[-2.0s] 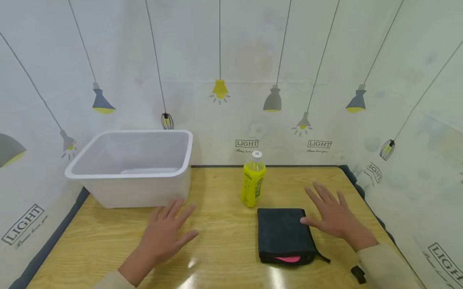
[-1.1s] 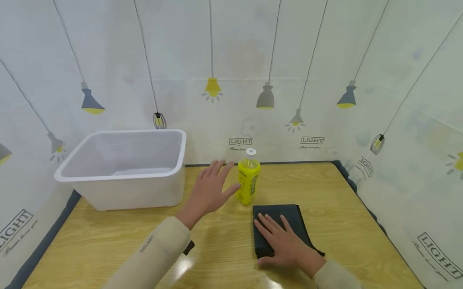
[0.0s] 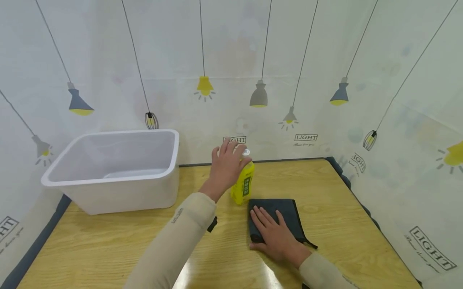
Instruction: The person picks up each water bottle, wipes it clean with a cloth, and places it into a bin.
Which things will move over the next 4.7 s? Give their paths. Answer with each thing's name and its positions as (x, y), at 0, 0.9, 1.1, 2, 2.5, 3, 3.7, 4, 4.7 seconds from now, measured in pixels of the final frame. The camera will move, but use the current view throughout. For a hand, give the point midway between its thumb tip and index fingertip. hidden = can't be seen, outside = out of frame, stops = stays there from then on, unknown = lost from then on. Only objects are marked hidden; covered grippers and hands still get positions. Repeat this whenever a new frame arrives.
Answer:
yellow drink bottle with white cap: (243, 180) (238, 189) (237, 192) stops
dark folded cloth: (276, 222) (276, 215) (271, 205) (249, 186) (249, 186) (253, 197) (265, 202) (264, 203) (253, 193)
left hand: (248, 152) (243, 158) (242, 160) (241, 165) (242, 168) stops
right hand: (249, 224) (259, 213) (263, 199) (243, 168) (244, 172) (247, 185) (246, 205) (246, 201) (248, 175)

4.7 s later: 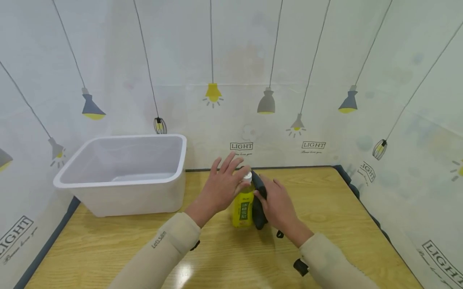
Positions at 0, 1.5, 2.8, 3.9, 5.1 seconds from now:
dark folded cloth: (260, 199) (268, 208) (257, 195) (261, 205) (257, 201)
right hand: (255, 181) (253, 211) (253, 179) (253, 207) (257, 190)

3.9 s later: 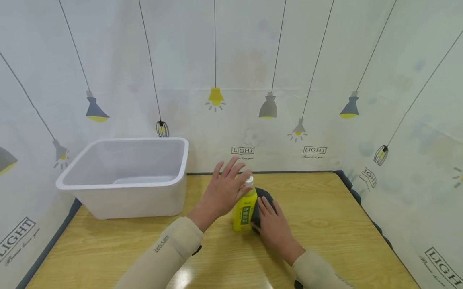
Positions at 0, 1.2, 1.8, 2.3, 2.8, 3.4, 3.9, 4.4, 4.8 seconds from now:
dark folded cloth: (263, 209) (258, 205) (256, 196) (253, 198) (255, 210) (265, 210) (256, 212) (252, 198) (256, 212)
right hand: (254, 210) (258, 194) (253, 180) (250, 186) (249, 202) (247, 214) (250, 197) (248, 183) (249, 200)

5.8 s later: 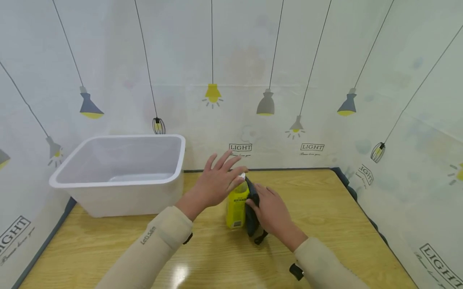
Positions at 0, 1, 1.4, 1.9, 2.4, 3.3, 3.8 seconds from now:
dark folded cloth: (253, 210) (256, 210) (264, 209) (256, 204) (254, 206) (248, 198) (248, 196)
right hand: (250, 192) (246, 207) (248, 211) (255, 197) (252, 194) (244, 184) (245, 185)

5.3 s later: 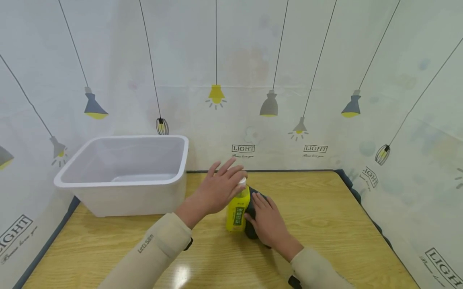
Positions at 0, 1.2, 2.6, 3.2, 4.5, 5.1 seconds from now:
dark folded cloth: (256, 214) (252, 210) (251, 199) (252, 211) (259, 207) (258, 199)
right hand: (248, 204) (247, 199) (247, 183) (248, 200) (261, 199) (261, 183)

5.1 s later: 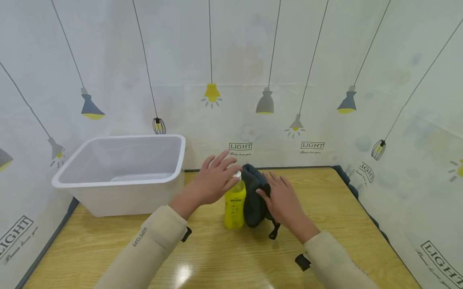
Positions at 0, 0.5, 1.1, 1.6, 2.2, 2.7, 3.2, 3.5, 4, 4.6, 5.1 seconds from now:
dark folded cloth: (255, 196) (248, 195) (251, 207) (261, 209) (250, 202) (247, 194) (254, 207) (260, 209) (253, 208) (248, 195) (249, 206)
right hand: (258, 181) (246, 182) (245, 204) (244, 211) (247, 190) (244, 182) (244, 208) (244, 212) (246, 203) (245, 181) (245, 197)

